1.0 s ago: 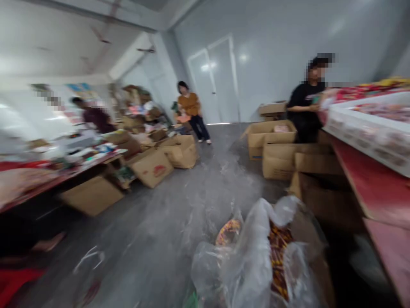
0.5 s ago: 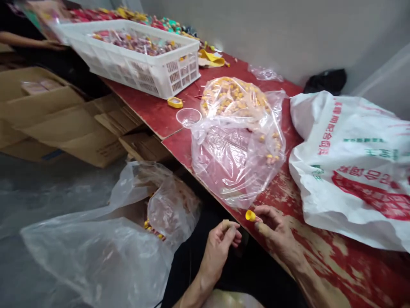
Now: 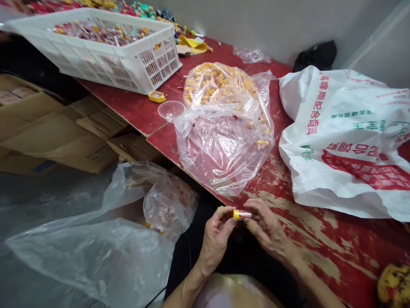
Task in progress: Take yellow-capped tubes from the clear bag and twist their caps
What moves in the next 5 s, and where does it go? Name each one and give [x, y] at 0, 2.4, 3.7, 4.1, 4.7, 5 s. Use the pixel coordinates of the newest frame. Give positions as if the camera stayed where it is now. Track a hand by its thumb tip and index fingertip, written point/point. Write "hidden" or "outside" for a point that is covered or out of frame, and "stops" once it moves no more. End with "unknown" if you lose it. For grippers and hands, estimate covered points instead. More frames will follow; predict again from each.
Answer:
yellow-capped tube: hidden hidden [240, 146] [218, 174] [241, 193] [274, 224]
clear plastic sleeve tube: hidden hidden hidden hidden [321, 208] [293, 238]
left hand: [237, 219]/[236, 212] [177, 182]/[178, 177] [247, 147]/[239, 152] [219, 175]/[215, 169] [240, 195]/[235, 186] [272, 228]/[268, 218]

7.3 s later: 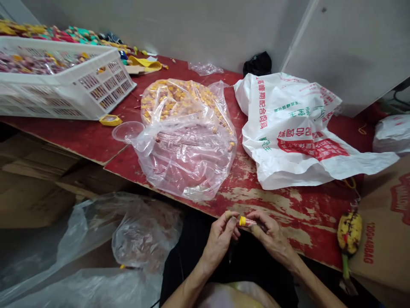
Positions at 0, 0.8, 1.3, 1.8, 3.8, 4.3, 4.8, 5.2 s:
yellow-capped tube: [246, 222] [240, 233] [227, 254] [223, 254] hidden hidden hidden hidden
clear plastic sleeve tube: [258, 225] [252, 234] hidden hidden hidden hidden hidden hidden
yellow-capped tube: hidden hidden hidden hidden hidden [196, 156] [250, 199] [245, 209]
clear plastic sleeve tube: hidden hidden hidden hidden hidden hidden [285, 208] [265, 215]
left hand: [237, 217]/[241, 216] [230, 207]/[236, 208] [227, 204]/[246, 223] [220, 202]/[241, 222] unknown
right hand: [249, 224]/[245, 223] [250, 237]/[243, 232] [232, 260]/[228, 252] [227, 262]/[223, 257] unknown

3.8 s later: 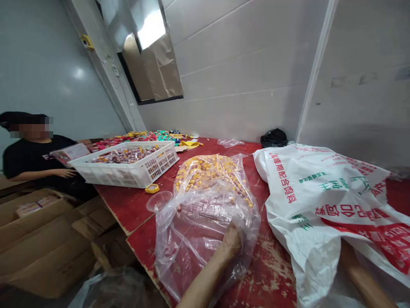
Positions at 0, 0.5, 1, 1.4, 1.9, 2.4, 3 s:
yellow-capped tube: hidden [211, 239] outside outside outside outside outside

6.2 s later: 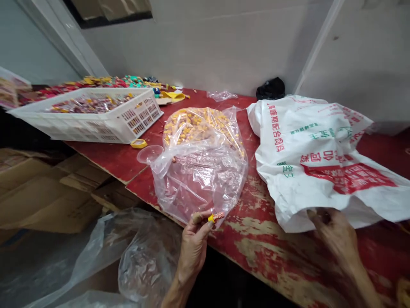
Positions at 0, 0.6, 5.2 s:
yellow-capped tube: [216, 217] [257, 267] [274, 274]
left hand: [214, 221]/[209, 213] [250, 266]/[249, 257] [287, 285]/[284, 267]
right hand: [306, 216]/[312, 213] [261, 278]/[261, 268] [270, 275]/[267, 268]

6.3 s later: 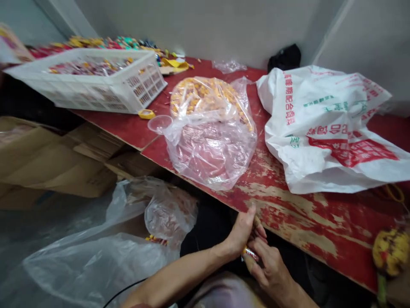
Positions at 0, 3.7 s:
left hand: [253, 201]/[264, 234] [211, 149]/[210, 149]
right hand: [250, 253]/[244, 251] [314, 166]/[312, 171]

